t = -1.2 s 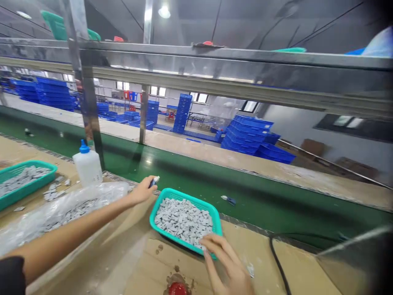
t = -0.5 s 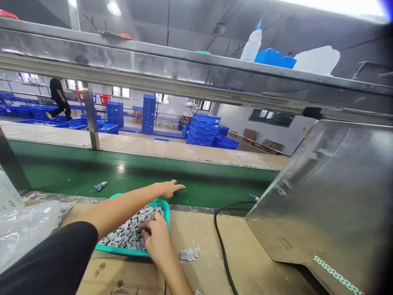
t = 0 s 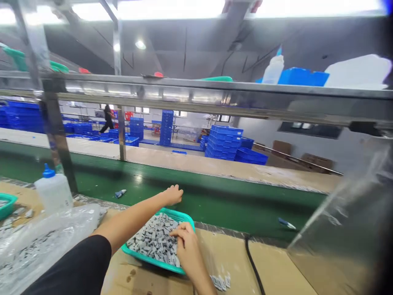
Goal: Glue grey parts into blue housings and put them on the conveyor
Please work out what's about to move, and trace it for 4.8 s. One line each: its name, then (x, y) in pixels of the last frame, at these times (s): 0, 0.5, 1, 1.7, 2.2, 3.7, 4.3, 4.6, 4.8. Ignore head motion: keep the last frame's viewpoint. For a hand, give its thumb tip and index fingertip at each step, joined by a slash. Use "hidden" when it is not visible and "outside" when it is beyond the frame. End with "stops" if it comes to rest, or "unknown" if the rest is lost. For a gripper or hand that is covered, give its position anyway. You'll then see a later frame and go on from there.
blue housing with grey tip: (140, 230) (89, 253) (82, 282) outside (92, 290) (99, 294) outside stops
left hand: (185, 197)/(184, 193) (110, 244)/(113, 243) (110, 271)/(115, 268) outside outside/(119, 272) outside/(126, 275) (104, 289)/outside (104, 289)/outside (108, 294)/outside
right hand: (180, 234)/(166, 232) (173, 241)/(163, 239) (161, 230)/(162, 226) outside outside outside outside outside outside

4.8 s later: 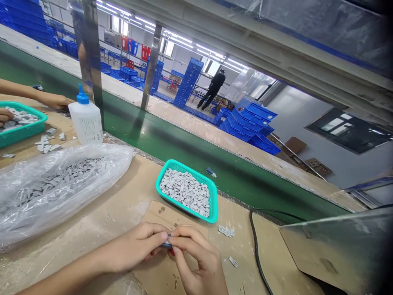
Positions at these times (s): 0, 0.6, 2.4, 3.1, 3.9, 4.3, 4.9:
blue housing with grey tip: (166, 243) (165, 225) (130, 129) stops
blue housing with grey tip: (211, 172) (211, 172) (192, 220) (159, 238) (168, 226) (169, 229) (176, 247)
small grey part: (167, 234) (165, 220) hidden hidden hidden hidden hidden
small grey part: hidden hidden (194, 230) (174, 250) (185, 246) (189, 245) (197, 241)
left hand: (170, 231)/(163, 251) (167, 217)/(174, 213) (190, 225)/(181, 216) (176, 247)/(162, 237) (169, 233)/(167, 218) (169, 230)/(169, 220) (176, 256)/(167, 243)
right hand: (178, 245)/(166, 243) (212, 209)/(204, 204) (198, 235)/(195, 231) (184, 259)/(172, 256) (193, 255)/(187, 255) (197, 255)/(191, 254) (202, 252)/(200, 250)

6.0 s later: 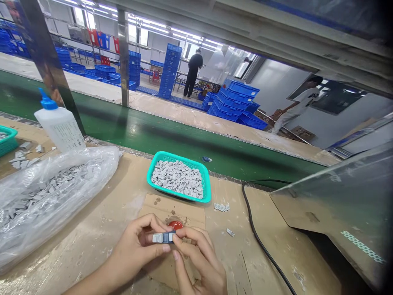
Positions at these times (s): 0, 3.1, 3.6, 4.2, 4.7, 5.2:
blue housing with grey tip: (163, 238) hidden hidden (94, 139) stops
blue housing with grey tip: (208, 160) hidden hidden (140, 217) (145, 230) (149, 231)
small grey part: hidden hidden hidden (198, 239) (181, 231) (181, 231)

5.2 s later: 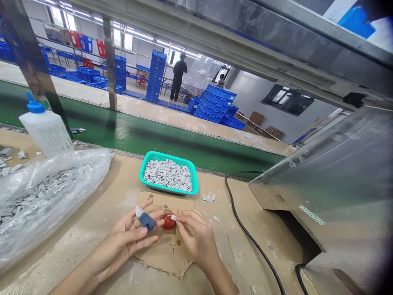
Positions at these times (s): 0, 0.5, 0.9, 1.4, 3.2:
blue housing with grey tip: (146, 219) (144, 226) (149, 226) (150, 231) (137, 135)
small grey part: (174, 217) (177, 215) (177, 216) (157, 232) hidden
left hand: (150, 224)/(150, 200) (152, 224)/(148, 204) (155, 233)/(149, 220) (158, 241)/(153, 228) (141, 132)/(144, 138)
right hand: (181, 219)/(175, 219) (185, 217)/(178, 218) (184, 223)/(178, 224) (167, 238)/(159, 236) (185, 171)/(180, 173)

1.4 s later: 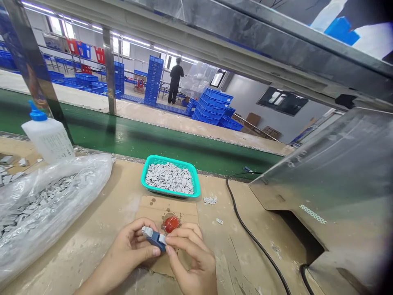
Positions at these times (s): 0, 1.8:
blue housing with grey tip: (155, 238) (138, 141)
left hand: (163, 247)/(157, 234) (142, 138)/(144, 143)
right hand: (171, 244)/(164, 242) (186, 175)/(181, 177)

